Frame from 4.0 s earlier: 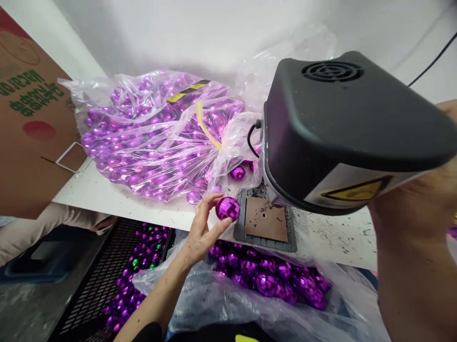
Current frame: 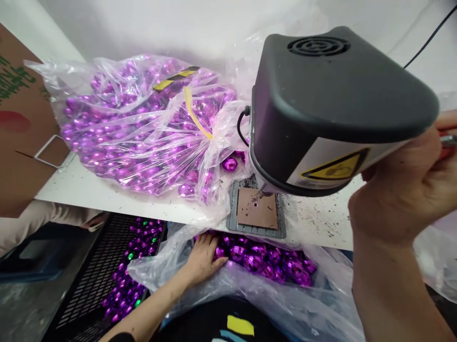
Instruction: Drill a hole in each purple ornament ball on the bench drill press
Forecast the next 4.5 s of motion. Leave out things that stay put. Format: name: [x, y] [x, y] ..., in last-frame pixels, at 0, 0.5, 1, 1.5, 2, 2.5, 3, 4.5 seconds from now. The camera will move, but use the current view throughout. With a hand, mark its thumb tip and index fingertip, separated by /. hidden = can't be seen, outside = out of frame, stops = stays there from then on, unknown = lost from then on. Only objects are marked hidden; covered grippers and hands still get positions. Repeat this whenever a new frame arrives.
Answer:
purple faceted ornament ball: [230, 164] [230, 164] [230, 164] [230, 164] [230, 164] [230, 164] [230, 164] [233, 203]
drill press lever with red grip: [447, 143] [441, 131] [416, 108] [405, 121] [406, 121] [410, 119] [414, 118] [418, 112]
right hand: [427, 125]/[377, 138] [422, 102]/[369, 128] [370, 105]/[360, 117] [361, 109]/[354, 120] [362, 109]/[355, 121] [363, 107]/[356, 121] [360, 109]/[359, 117] [375, 93]/[360, 119]

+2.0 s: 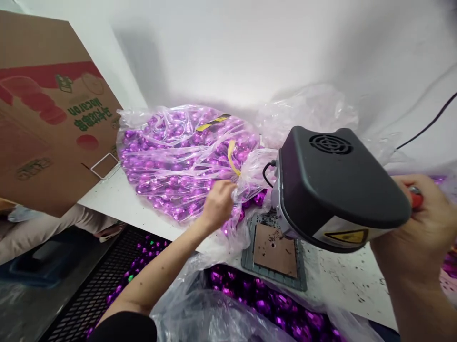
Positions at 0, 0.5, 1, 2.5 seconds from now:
purple faceted ornament ball: [251, 199] [251, 199] [251, 199] [254, 238]
left hand: [225, 191]/[232, 185] [223, 197]/[227, 189] [255, 186]/[257, 178] [245, 225]/[259, 235]

